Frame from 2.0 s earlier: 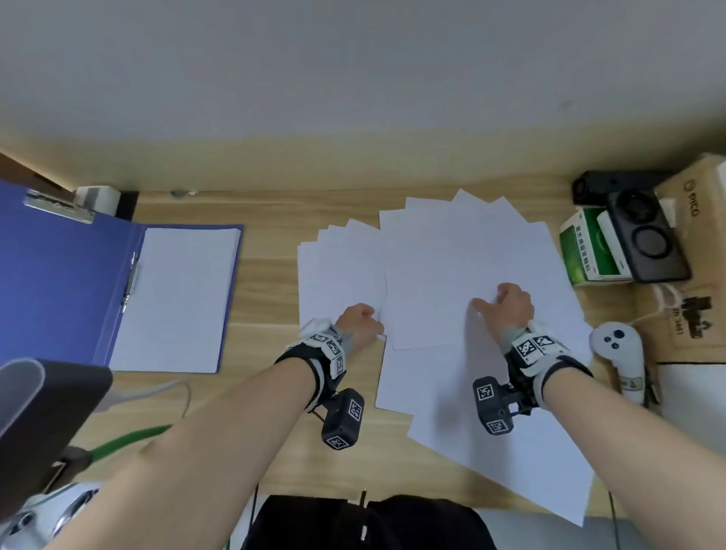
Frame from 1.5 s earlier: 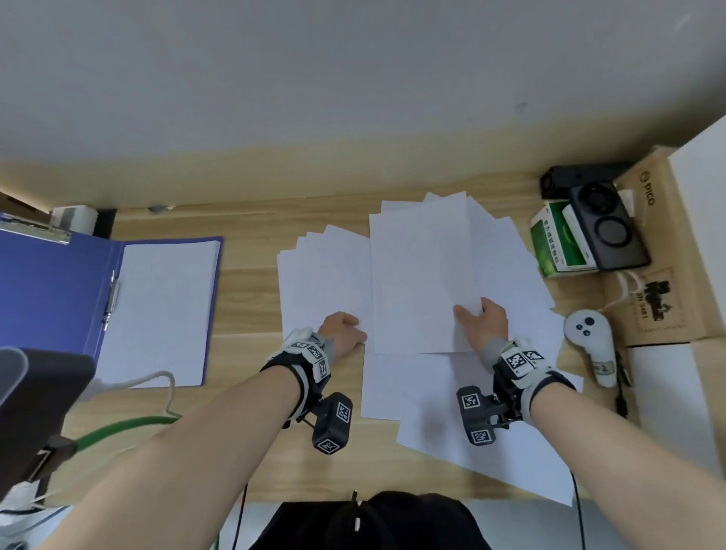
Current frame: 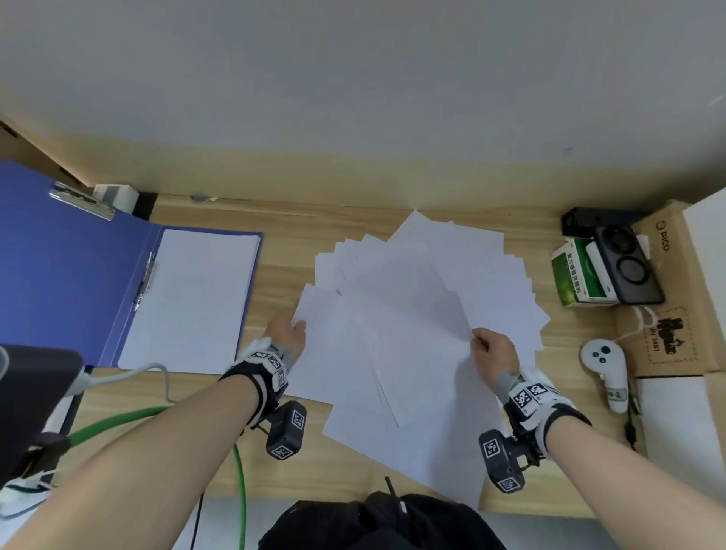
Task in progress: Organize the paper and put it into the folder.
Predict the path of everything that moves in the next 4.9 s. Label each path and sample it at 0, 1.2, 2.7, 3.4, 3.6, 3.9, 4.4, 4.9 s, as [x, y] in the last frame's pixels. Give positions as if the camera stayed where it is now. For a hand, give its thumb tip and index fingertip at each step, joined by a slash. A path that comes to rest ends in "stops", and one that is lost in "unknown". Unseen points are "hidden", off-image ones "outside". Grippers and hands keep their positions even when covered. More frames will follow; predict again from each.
stack of white paper sheets: [403, 352] [409, 405] [408, 409] [437, 382] [435, 375] [428, 284] [356, 295] [337, 320]
left hand: [300, 321]/[302, 324] [357, 373]/[370, 362] [342, 330]/[360, 331] [384, 365]/[384, 364] [388, 371]/[390, 367] [375, 295]/[379, 281] [322, 296]/[320, 282] [303, 301]/[296, 283]
right hand: [479, 346]/[469, 351] [437, 382]/[453, 367] [439, 391]/[444, 387] [463, 395]/[470, 392] [456, 391]/[465, 388] [457, 305]/[463, 292] [389, 304]/[398, 292] [376, 318]/[385, 307]

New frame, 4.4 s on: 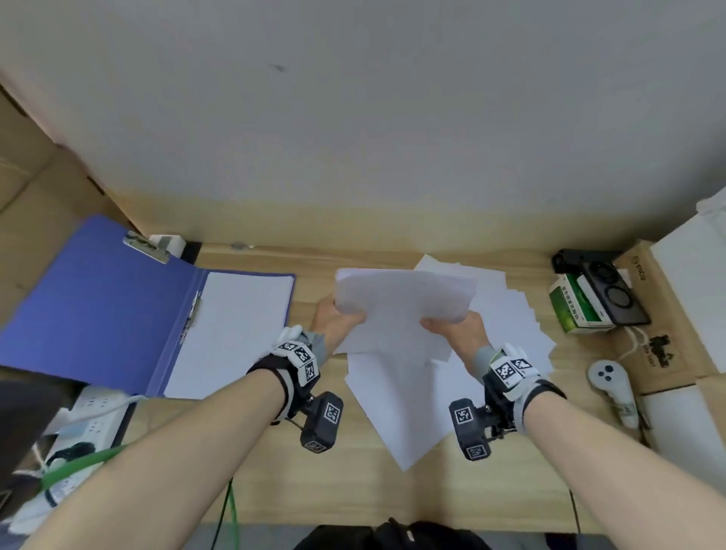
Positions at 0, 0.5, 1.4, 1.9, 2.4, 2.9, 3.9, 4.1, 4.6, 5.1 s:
stack of white paper sheets: [399, 312] [386, 327] [359, 347] [286, 328] [244, 337] [240, 338] [231, 335] stops
stack of white paper sheets: hidden hidden hidden hidden hidden hidden [415, 387] [421, 399] [438, 355] [444, 353]
left hand: [365, 318]/[363, 306] [353, 320]/[347, 305] [321, 371]/[320, 355] [244, 347]/[245, 341] [181, 372]/[184, 369] [173, 364]/[174, 355] [366, 378]/[369, 372] [391, 395]/[391, 387] [408, 367]/[411, 359] [389, 365]/[380, 357]
right hand: [422, 324]/[428, 314] [412, 335]/[419, 326] [376, 364]/[382, 353] [294, 334]/[306, 328] [260, 332]/[274, 329] [265, 332]/[267, 325] [465, 384]/[488, 384] [464, 386]/[471, 381] [479, 357]/[491, 354] [485, 343]/[489, 342]

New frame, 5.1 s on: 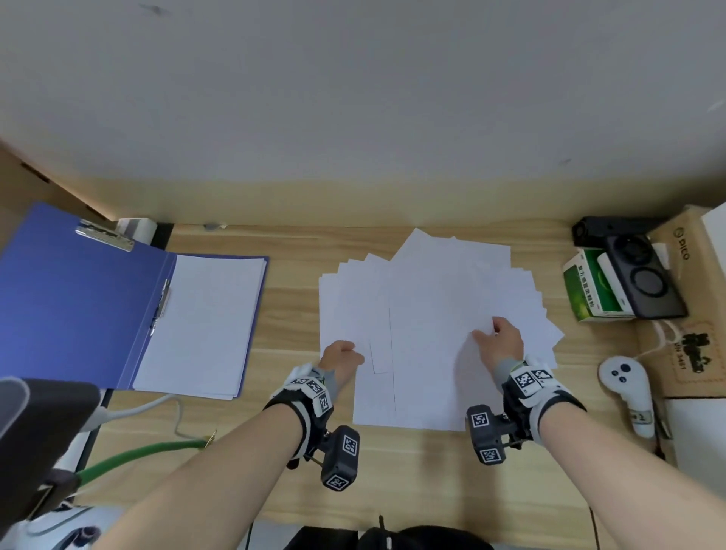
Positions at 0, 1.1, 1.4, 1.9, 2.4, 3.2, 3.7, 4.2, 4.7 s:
stack of white paper sheets: [425, 346] [413, 342] [406, 346] [408, 352] [437, 354] [434, 387] [431, 397] [401, 406] [392, 397]
left hand: [361, 360]/[355, 349] [346, 312]/[340, 299] [346, 309]/[347, 303] [351, 322]/[342, 303] [365, 336]/[351, 314] [369, 366]/[354, 346] [352, 400]/[349, 415] [352, 396]/[341, 398] [359, 409]/[345, 392]
right hand: [475, 334]/[479, 333] [432, 294]/[422, 265] [416, 297]/[403, 270] [431, 306]/[429, 295] [477, 356]/[504, 354] [468, 398]/[471, 392] [467, 405]/[470, 407] [423, 424]/[434, 415] [442, 391]/[449, 400]

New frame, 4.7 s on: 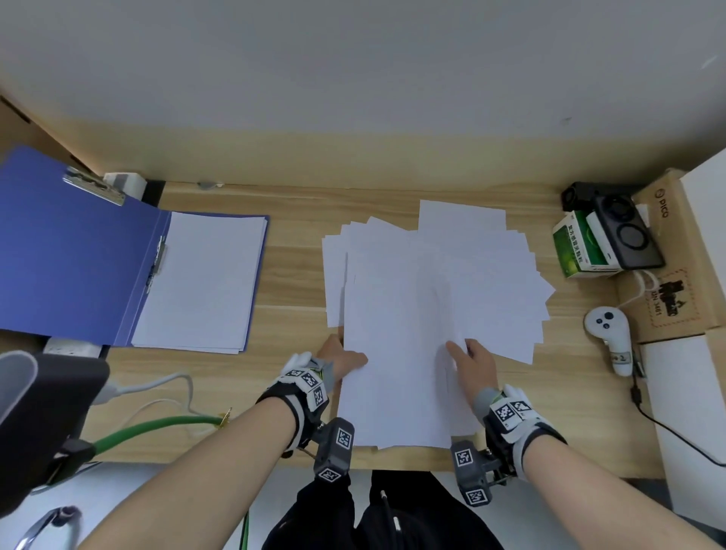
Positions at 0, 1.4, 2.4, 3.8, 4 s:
stack of white paper sheets: [399, 346] [373, 263] [363, 264] [210, 283] [208, 282]
left hand: [367, 358]/[350, 346] [343, 250]/[334, 238] [337, 287]/[331, 271] [141, 314]/[142, 315] [137, 318]/[136, 305]
right hand: [448, 337]/[454, 346] [407, 241]/[415, 233] [387, 271]/[392, 261] [230, 283]/[241, 275] [239, 285]/[245, 275]

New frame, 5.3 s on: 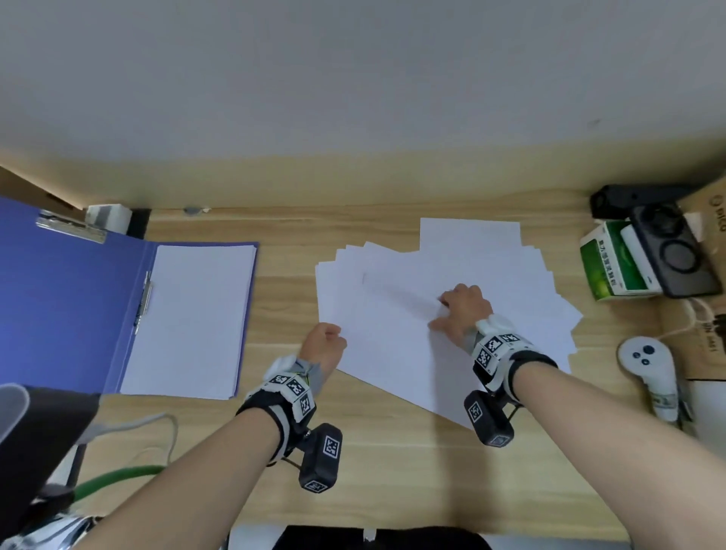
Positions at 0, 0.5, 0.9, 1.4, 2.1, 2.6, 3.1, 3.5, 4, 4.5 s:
stack of white paper sheets: [408, 335] [443, 327] [464, 340] [511, 374] [398, 342] [362, 371] [321, 274] [289, 320] [294, 332] [297, 330]
left hand: [338, 340]/[340, 330] [379, 322]/[382, 309] [397, 305]/[399, 288] [434, 313]/[431, 286] [317, 368]/[317, 358] [322, 395]/[327, 391] [268, 301]/[270, 311] [255, 330]/[252, 304] [259, 338]/[257, 312] [244, 361]/[245, 346]
right hand: [433, 321]/[441, 301] [467, 317]/[476, 281] [508, 328]/[508, 324] [544, 384]/[543, 385] [444, 347]/[452, 344] [398, 375]/[408, 369] [362, 294]/[379, 275] [323, 330]/[335, 306] [325, 333]/[337, 308] [330, 313]/[341, 304]

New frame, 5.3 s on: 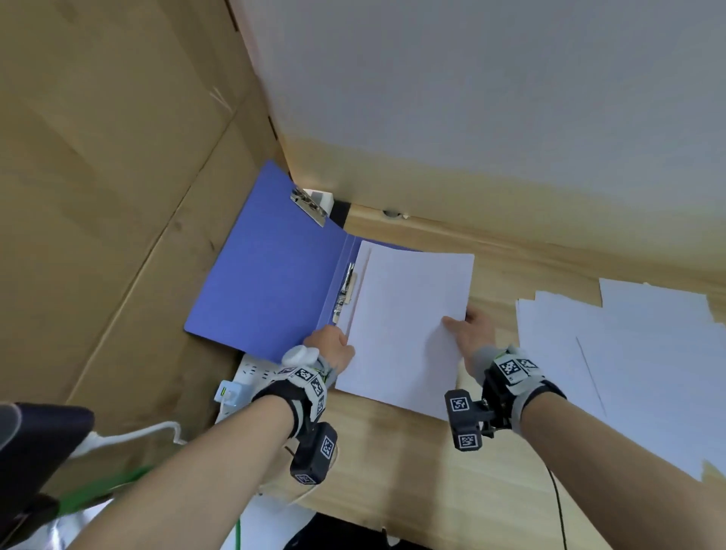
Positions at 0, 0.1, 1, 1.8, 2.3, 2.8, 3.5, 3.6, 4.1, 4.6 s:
stack of white paper sheets: [406, 329] [398, 325] [396, 323] stops
stack of white paper sheets: [630, 363] [630, 363] [630, 363] [566, 368] [528, 385] [519, 388] [524, 388] [530, 392] [540, 389] [546, 373]
left hand: [343, 352]/[341, 351] [336, 349]/[337, 349] [400, 329]/[404, 314] [560, 406]/[550, 381] [528, 402]/[524, 366] [520, 409]/[521, 370] [532, 414]/[530, 372] [532, 412]/[529, 372] [567, 429]/[552, 400] [553, 396]/[520, 358]
right hand: [447, 322]/[445, 312] [441, 320]/[436, 312] [531, 354]/[536, 345] [680, 418]/[654, 415] [650, 428]/[628, 430] [646, 402]/[649, 388] [669, 439]/[695, 439] [668, 437]/[684, 440] [694, 432]/[689, 432] [686, 430]/[694, 427]

